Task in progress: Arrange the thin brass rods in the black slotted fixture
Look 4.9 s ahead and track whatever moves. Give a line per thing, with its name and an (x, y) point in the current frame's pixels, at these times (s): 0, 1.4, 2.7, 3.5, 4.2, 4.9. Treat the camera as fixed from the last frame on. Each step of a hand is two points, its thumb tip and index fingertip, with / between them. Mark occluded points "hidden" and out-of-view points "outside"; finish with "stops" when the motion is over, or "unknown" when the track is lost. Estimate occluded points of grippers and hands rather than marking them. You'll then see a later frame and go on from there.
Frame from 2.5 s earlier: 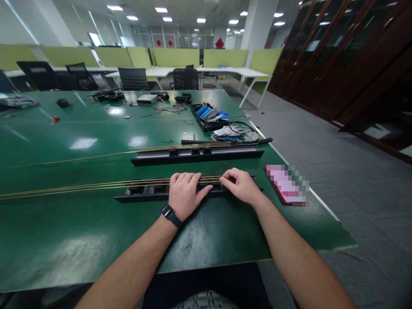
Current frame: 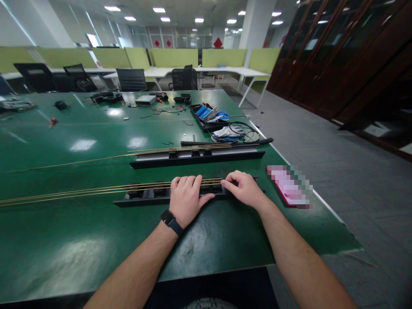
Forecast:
bundle of thin brass rods: (129, 187) (133, 184) (136, 184) (137, 183) (138, 183) (168, 181)
long black slotted fixture: (187, 194) (195, 189) stops
left hand: (214, 195)/(203, 178) (218, 188)/(206, 177) (213, 186)/(205, 171) stops
right hand: (222, 181)/(228, 188) (232, 174)/(237, 183) (232, 173)/(238, 182) (229, 174)/(237, 182) stops

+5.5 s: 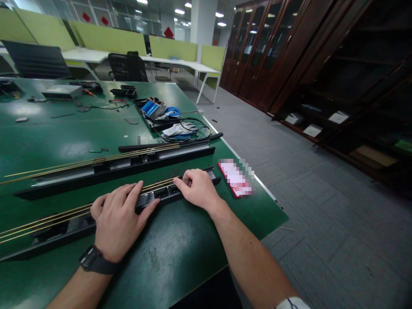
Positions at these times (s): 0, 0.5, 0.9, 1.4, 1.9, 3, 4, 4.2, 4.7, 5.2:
bundle of thin brass rods: (93, 206) (87, 209) (59, 217) (19, 230) stops

